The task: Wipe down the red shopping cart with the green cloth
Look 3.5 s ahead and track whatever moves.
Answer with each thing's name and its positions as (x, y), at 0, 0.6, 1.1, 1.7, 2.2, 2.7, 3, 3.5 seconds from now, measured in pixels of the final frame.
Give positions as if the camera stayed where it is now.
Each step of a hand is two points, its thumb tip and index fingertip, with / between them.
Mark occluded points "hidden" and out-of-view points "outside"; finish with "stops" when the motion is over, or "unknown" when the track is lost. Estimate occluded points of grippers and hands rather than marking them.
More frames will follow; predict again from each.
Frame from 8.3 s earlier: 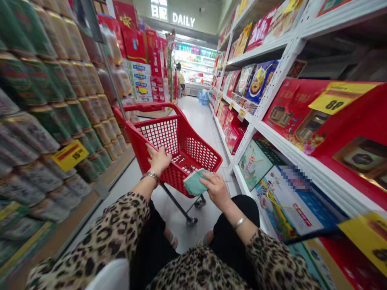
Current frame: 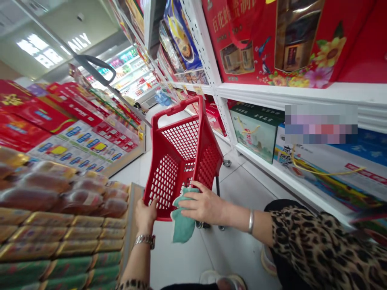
red shopping cart: (181, 165) (185, 163) (182, 166) (182, 165) (183, 165) (187, 161) (185, 158) (180, 168)
green cloth: (184, 214) (196, 161) (191, 174) (186, 185) (191, 169) (181, 204) (177, 214) (194, 158)
left hand: (156, 196)/(148, 197) (154, 198)/(150, 196) (151, 202)/(146, 198) stops
right hand: (184, 213)/(185, 214) (204, 158)/(194, 158) (197, 173)/(188, 174) (191, 183)/(184, 185) (198, 169)/(188, 170) (185, 205)/(180, 206) (182, 216)/(176, 219) (202, 156)/(191, 157)

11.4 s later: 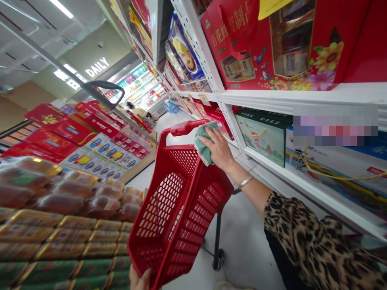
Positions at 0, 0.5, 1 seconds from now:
red shopping cart: (180, 205) (183, 191) (186, 182)
green cloth: (206, 142) (195, 184) (177, 254)
left hand: (149, 265)/(141, 253) (156, 261)/(145, 246) (157, 253)/(147, 239)
right hand: (209, 145)/(197, 138) (197, 189)/(186, 186) (180, 262)/(174, 265)

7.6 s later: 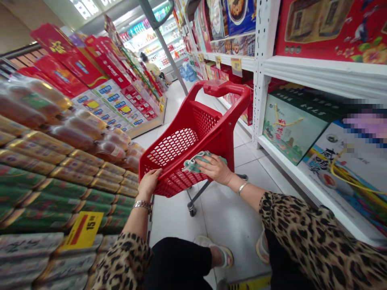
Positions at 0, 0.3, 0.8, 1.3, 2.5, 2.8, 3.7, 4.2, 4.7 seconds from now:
red shopping cart: (190, 143) (197, 142) (199, 144) (197, 146) (194, 147) (192, 148) (190, 149) (186, 151) (182, 152)
green cloth: (200, 163) (178, 185) (180, 189) (210, 173) (217, 164) (216, 164) (223, 145) (223, 164) (206, 163)
right hand: (202, 169)/(197, 170) (182, 191)/(178, 192) (182, 195)/(177, 196) (213, 178)/(208, 179) (222, 166)/(215, 164) (223, 166)/(215, 164) (231, 150)/(221, 143) (230, 167)/(221, 163) (210, 168)/(204, 166)

